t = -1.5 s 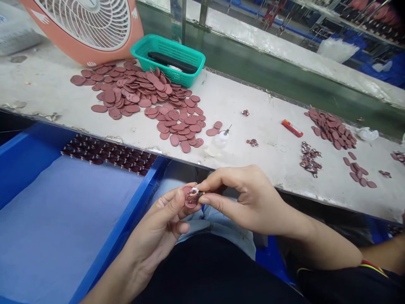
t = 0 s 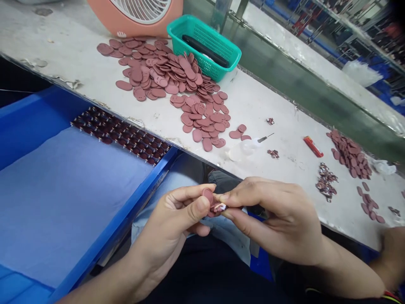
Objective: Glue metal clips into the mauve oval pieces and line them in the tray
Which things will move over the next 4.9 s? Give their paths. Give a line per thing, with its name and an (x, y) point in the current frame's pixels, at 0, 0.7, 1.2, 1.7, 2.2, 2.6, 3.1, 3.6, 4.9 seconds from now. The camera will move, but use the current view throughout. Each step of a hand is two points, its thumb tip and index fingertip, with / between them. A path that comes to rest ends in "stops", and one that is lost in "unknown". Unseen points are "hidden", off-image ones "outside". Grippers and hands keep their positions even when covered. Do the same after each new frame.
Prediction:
translucent glue bottle: (243, 150) (243, 150) (243, 150) (243, 150) (243, 150) (243, 150) (243, 150) (243, 150) (226, 181)
mauve oval piece: (208, 201) (197, 199) (188, 200) (180, 197) (176, 180) (154, 170) (97, 147) (99, 143) hidden
small metal clip: (218, 208) (206, 205) (194, 206) (186, 203) (180, 186) (144, 179) (94, 149) (101, 145) hidden
left hand: (216, 195)/(215, 190) (206, 198)/(201, 189) (191, 196)/(193, 190) (182, 199)/(184, 189) (157, 185)/(172, 174) (157, 180)/(150, 182) (108, 145)/(105, 147) (112, 143)/(105, 143) (204, 185)/(205, 175)
right hand: (225, 210)/(225, 210) (210, 207)/(208, 203) (201, 213)/(197, 202) (192, 205)/(184, 200) (185, 192)/(181, 185) (155, 186)/(150, 180) (181, 192)/(175, 190) (198, 187)/(192, 183) (220, 186)/(219, 169)

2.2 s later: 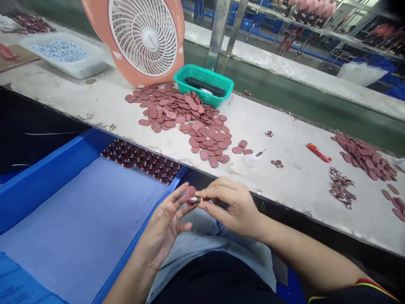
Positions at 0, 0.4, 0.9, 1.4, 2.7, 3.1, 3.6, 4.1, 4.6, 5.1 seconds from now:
translucent glue bottle: (246, 164) (246, 164) (246, 164) (246, 164) (234, 193) (287, 199) (273, 221) (272, 221) (275, 221) (271, 217)
mauve oval piece: (191, 195) (172, 188) (123, 172) (124, 168) hidden hidden hidden hidden hidden hidden
small metal clip: (195, 200) (166, 196) (120, 174) (125, 170) hidden hidden hidden hidden hidden hidden
mauve oval piece: hidden hidden hidden hidden (216, 199) (202, 197) (209, 203) stops
left hand: (177, 200)/(186, 190) (176, 196)/(169, 198) (131, 169)/(128, 172) (134, 167)/(128, 168) (214, 198)/(214, 189) (200, 194)/(201, 185) (208, 202)/(210, 192) stops
right hand: (200, 205)/(196, 199) (174, 202)/(170, 197) (196, 207)/(190, 204) (210, 201)/(205, 197) (229, 198)/(227, 183) (288, 208)/(268, 190) (276, 233)/(260, 204) (276, 228)/(259, 204) (271, 231)/(248, 203) (275, 219)/(259, 201)

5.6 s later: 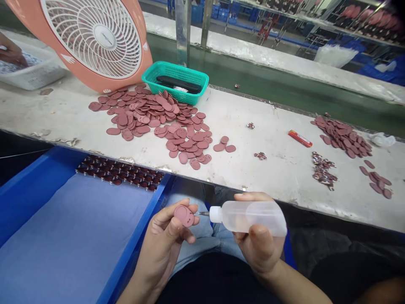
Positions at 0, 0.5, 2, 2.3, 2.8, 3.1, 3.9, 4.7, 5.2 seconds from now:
translucent glue bottle: (249, 218) (247, 212) (239, 122) stops
mauve oval piece: (184, 216) (186, 218) hidden (206, 207) (210, 220) (208, 220) (209, 229) (209, 234) (207, 234)
small metal clip: (237, 85) (237, 85) (307, 57) (241, 187) (231, 221) (225, 225) (216, 243) (209, 253) (202, 254)
right hand: (248, 224)/(234, 198) (258, 214)/(237, 197) (295, 71)/(287, 71) (229, 208)/(222, 195) (224, 223)/(216, 218) (221, 226)/(214, 222) (226, 246)/(214, 239) (229, 249)/(216, 244) (228, 248)/(215, 244)

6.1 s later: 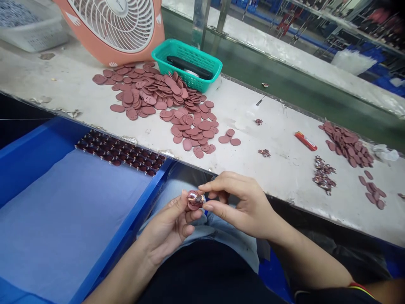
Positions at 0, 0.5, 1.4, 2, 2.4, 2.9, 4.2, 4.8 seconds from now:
translucent glue bottle: (249, 116) (249, 116) (249, 116) (249, 116) (245, 115) (228, 177) (271, 228) (268, 226)
mauve oval piece: (194, 201) (177, 179) (113, 167) hidden hidden hidden hidden hidden
small metal clip: (197, 199) (178, 188) (110, 170) hidden hidden hidden hidden hidden
mauve oval piece: hidden hidden hidden hidden (197, 158) (208, 202) (196, 204) (194, 203)
left hand: (191, 193)/(193, 200) (163, 192)/(165, 190) (120, 167)/(117, 168) (121, 159)/(112, 152) (197, 169)/(206, 162) (205, 214)/(209, 202) (193, 212)/(199, 190) (189, 210)/(197, 189)
right hand: (204, 205)/(198, 192) (181, 192)/(177, 185) (177, 199)/(171, 196) (241, 154)/(250, 141) (234, 119)/(245, 111) (210, 199)/(207, 186) (280, 243)/(263, 205) unknown

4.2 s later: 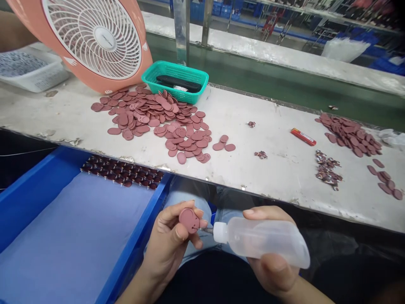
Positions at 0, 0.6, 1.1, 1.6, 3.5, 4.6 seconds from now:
translucent glue bottle: (263, 239) (260, 237) (258, 235) (264, 232) (234, 115) (234, 115)
mauve oval piece: (189, 220) (187, 218) (186, 220) (186, 220) (166, 190) (198, 249)
small metal clip: hidden hidden hidden hidden (238, 80) (212, 253)
left hand: (184, 230)/(192, 205) (181, 227)/(190, 204) (182, 227)/(189, 204) (181, 229)/(190, 205) (165, 185)/(167, 183) (196, 247)/(205, 232)

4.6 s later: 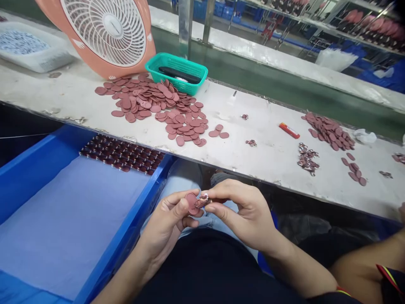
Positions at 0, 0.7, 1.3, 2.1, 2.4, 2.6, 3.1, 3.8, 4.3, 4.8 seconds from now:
mauve oval piece: (192, 203) (191, 200) (188, 197) (182, 196) (182, 200) (181, 198) (181, 194) (179, 191) (175, 187) (175, 163)
small metal clip: (203, 199) (199, 197) (194, 196) (187, 199) (189, 208) (188, 205) (187, 200) (184, 192) (177, 184) (175, 169)
left hand: (191, 198)/(199, 195) (193, 193)/(199, 194) (188, 190)/(194, 192) (184, 191)/(189, 190) (183, 199)/(189, 194) (183, 195)/(189, 192) (183, 190)/(189, 189) (181, 187)/(185, 188) (173, 182)/(176, 186) (156, 173)/(164, 172)
right hand: (206, 209)/(200, 200) (202, 203)/(195, 197) (197, 201)/(192, 197) (192, 199)/(187, 198) (195, 208)/(188, 203) (192, 208)/(187, 202) (191, 201)/(185, 198) (187, 195)/(181, 194) (180, 187)/(173, 183) (177, 173)/(175, 168)

